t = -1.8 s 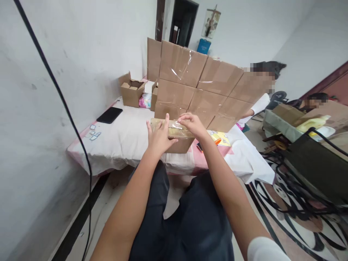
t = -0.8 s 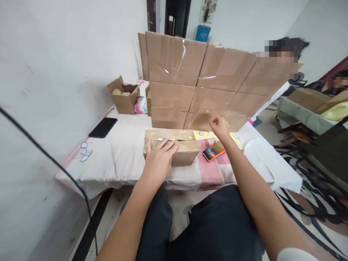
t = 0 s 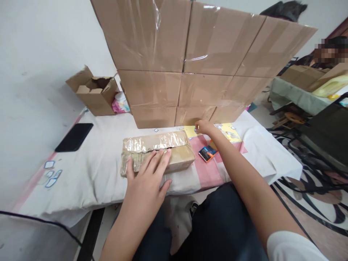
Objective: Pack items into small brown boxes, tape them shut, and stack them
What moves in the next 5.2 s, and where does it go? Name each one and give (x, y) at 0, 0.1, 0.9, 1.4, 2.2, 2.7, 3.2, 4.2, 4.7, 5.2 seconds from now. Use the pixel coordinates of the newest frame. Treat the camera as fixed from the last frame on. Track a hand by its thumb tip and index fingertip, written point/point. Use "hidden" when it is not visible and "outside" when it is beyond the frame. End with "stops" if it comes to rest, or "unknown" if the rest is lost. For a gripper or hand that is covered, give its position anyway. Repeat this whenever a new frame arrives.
small brown box with taped top: (158, 151) (158, 151) (158, 151) (158, 151) (158, 151) (158, 151) (158, 158) (158, 155) stops
small blue-edged label sticker: (196, 130) (197, 130) (186, 142) (176, 159) (173, 164) (169, 165) (167, 172) (167, 171) (168, 172) (165, 173)
left hand: (165, 175)/(171, 151) (166, 176)/(171, 152) (158, 167)/(156, 148) (143, 156)/(144, 153) (139, 156)/(142, 160) (158, 161)/(154, 164) (179, 174)/(174, 164) (174, 172)/(171, 163) (174, 172)/(171, 163) (172, 176)/(172, 163)
right hand: (199, 132)/(196, 130) (199, 131)/(197, 131) (191, 142)/(192, 142) (183, 158)/(183, 156) (180, 163)/(181, 162) (177, 164)/(176, 144) (175, 170)/(173, 157) (174, 167)/(177, 159) stops

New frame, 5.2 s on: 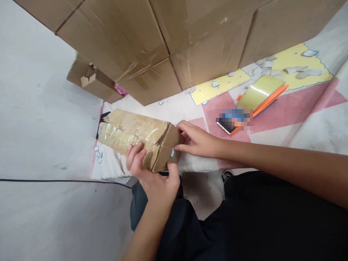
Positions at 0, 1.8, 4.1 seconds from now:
small brown box with taped top: (140, 140) (128, 138) outside
small blue-edged label sticker: (172, 153) (169, 151) outside
left hand: (167, 162)/(150, 151) (167, 157)/(147, 144) unknown
right hand: (175, 148)/(177, 138) (165, 169)/(166, 119) outside

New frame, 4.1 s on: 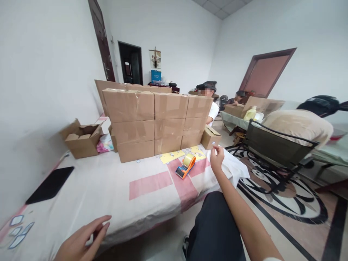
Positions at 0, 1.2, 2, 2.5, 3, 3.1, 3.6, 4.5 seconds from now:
small brown box with scalloped flaps: (83, 140) (83, 140) (75, 133) (71, 137) (74, 157) (90, 158) (131, 185) (161, 176)
pink and white pouch: (105, 144) (105, 144) (105, 144) (101, 141) (128, 167) (148, 157) (206, 141) (193, 139)
right hand: (213, 149)/(213, 147) (141, 184)/(136, 186) (98, 150)/(97, 151) (94, 141)/(91, 145) (138, 162)/(141, 171) (156, 159)/(160, 169) (226, 152)/(236, 171) (206, 142)/(208, 153)

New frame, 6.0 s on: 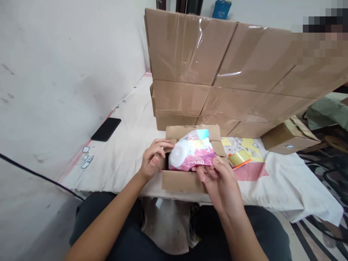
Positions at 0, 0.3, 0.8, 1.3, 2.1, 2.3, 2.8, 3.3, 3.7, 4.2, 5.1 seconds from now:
small brown box with scalloped flaps: (190, 161) (192, 157) (193, 158) (192, 163) (173, 160) (172, 164) (184, 166) (193, 167) (196, 174) (193, 170) (200, 180)
pink and white pouch: (192, 152) (186, 156) (194, 154) (188, 156) (185, 159) (186, 158) (183, 165) (190, 165) (193, 170) hidden hidden
left hand: (159, 159)/(165, 161) (163, 161)/(165, 163) (163, 159)/(165, 161) (163, 158)/(164, 161) (162, 160)/(166, 161) (162, 161)/(166, 162) (150, 173)/(163, 149) (171, 157)/(165, 136) (169, 158)/(169, 149) (171, 159)/(172, 162) (182, 174)/(191, 165)
right hand: (210, 158)/(215, 173) (199, 165)/(205, 179) (214, 157)/(224, 152) (200, 161)/(194, 151) (189, 158)/(183, 157) (191, 159)/(181, 157) (203, 144)/(199, 137) (219, 152)/(214, 143) (237, 197)/(218, 156) (219, 168)/(216, 152) unknown

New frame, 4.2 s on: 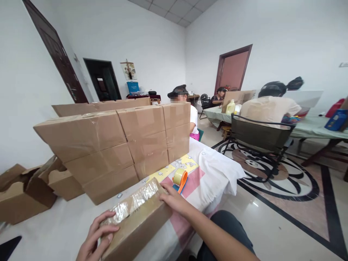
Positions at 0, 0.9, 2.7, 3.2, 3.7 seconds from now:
small brown box with scalloped flaps: (136, 221) (142, 225) (145, 230) stops
orange and blue tape dispenser: (179, 180) hidden (203, 204) (203, 195) (202, 194)
left hand: (109, 230)/(116, 232) (126, 236)/(133, 218) (209, 214)/(208, 223) (212, 218)/(208, 214) (208, 219)/(199, 212)

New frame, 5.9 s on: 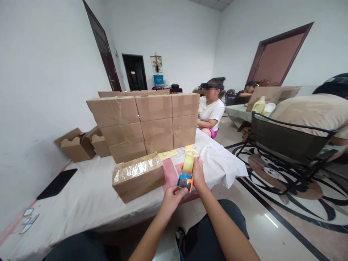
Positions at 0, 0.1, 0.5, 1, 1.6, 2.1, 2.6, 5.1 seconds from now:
orange and blue tape dispenser: (187, 173) (187, 173) (188, 173) (189, 173) (188, 174) (187, 175) (187, 175) (186, 180)

